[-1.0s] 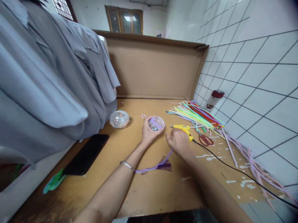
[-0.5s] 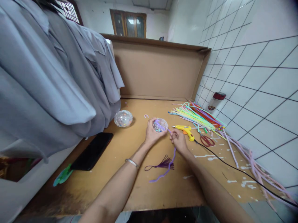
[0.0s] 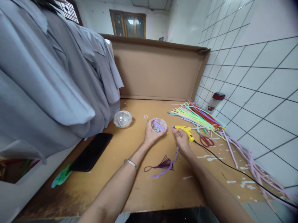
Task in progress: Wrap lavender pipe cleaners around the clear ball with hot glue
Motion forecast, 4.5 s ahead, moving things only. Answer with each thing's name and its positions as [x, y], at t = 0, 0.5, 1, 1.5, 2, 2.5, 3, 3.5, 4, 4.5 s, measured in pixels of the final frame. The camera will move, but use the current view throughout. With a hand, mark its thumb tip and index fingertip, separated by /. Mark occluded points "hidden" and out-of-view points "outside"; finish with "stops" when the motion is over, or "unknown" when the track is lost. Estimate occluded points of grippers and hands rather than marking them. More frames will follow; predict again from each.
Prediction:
clear faceted ball with lavender strips: [159, 126] [159, 127] [160, 127] [164, 129] stops
yellow hot glue gun: [186, 130] [186, 130] [186, 130] [187, 126] [184, 122] [182, 121] stops
lavender pipe cleaner: [175, 159] [165, 163] [192, 170] stops
left hand: [165, 131]/[156, 120] [164, 131]/[155, 120] [166, 133]/[158, 121] [168, 136]/[162, 122] stops
right hand: [174, 131]/[173, 134] [169, 140]/[168, 142] [181, 128]/[182, 130] [185, 130]/[191, 129] [182, 128]/[187, 125] [181, 129]/[185, 126] stops

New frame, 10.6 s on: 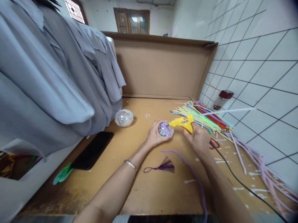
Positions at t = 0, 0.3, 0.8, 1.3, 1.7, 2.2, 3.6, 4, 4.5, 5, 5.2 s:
yellow hot glue gun: [184, 122] [184, 122] [184, 122] [184, 122] [185, 122] [186, 121] [188, 126] [191, 124] [185, 121] stops

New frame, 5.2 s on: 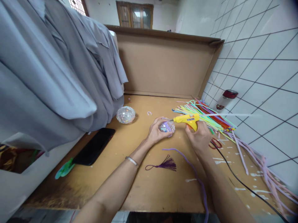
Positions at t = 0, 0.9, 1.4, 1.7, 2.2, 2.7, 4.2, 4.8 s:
yellow hot glue gun: [189, 120] [194, 132] stops
lavender pipe cleaner: [196, 172] [198, 181] [175, 170] [170, 157] [170, 156] stops
right hand: [188, 125]/[192, 123] [170, 146]/[170, 148] [173, 135]/[170, 136] [177, 133]/[173, 130] [176, 133]/[172, 131] stops

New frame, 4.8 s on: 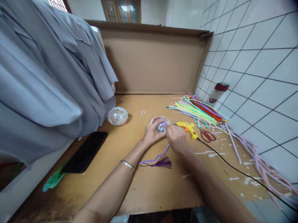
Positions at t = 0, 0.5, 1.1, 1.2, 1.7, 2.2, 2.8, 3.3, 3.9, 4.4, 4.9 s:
lavender pipe cleaner: [164, 153] [165, 153] [166, 151] [166, 151] [167, 150] [168, 150] [169, 151] [167, 151] [172, 155] [177, 160] [158, 157]
left hand: [168, 131]/[165, 122] [167, 131]/[165, 121] [167, 131]/[164, 121] [167, 131]/[165, 121] [167, 132]/[165, 122] [168, 132]/[165, 122] [170, 139]/[166, 121] [168, 135]/[165, 121] stops

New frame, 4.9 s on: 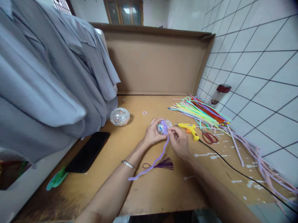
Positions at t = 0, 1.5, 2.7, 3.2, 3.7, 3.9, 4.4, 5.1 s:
lavender pipe cleaner: [160, 158] [168, 161] [171, 155] [169, 155] [178, 155] [174, 154] [175, 154] [150, 147]
left hand: [168, 135]/[164, 121] [171, 141]/[168, 121] [170, 138]/[166, 121] [170, 138]/[167, 123] [171, 139]/[170, 124] [171, 140]/[171, 125] [171, 139]/[170, 125] [161, 126]/[155, 118]
right hand: [170, 132]/[167, 131] [175, 130]/[167, 128] [187, 124]/[185, 121] [169, 133]/[167, 128] [172, 129]/[170, 129] [173, 129]/[171, 131] [172, 128]/[170, 131] [185, 129]/[194, 129]

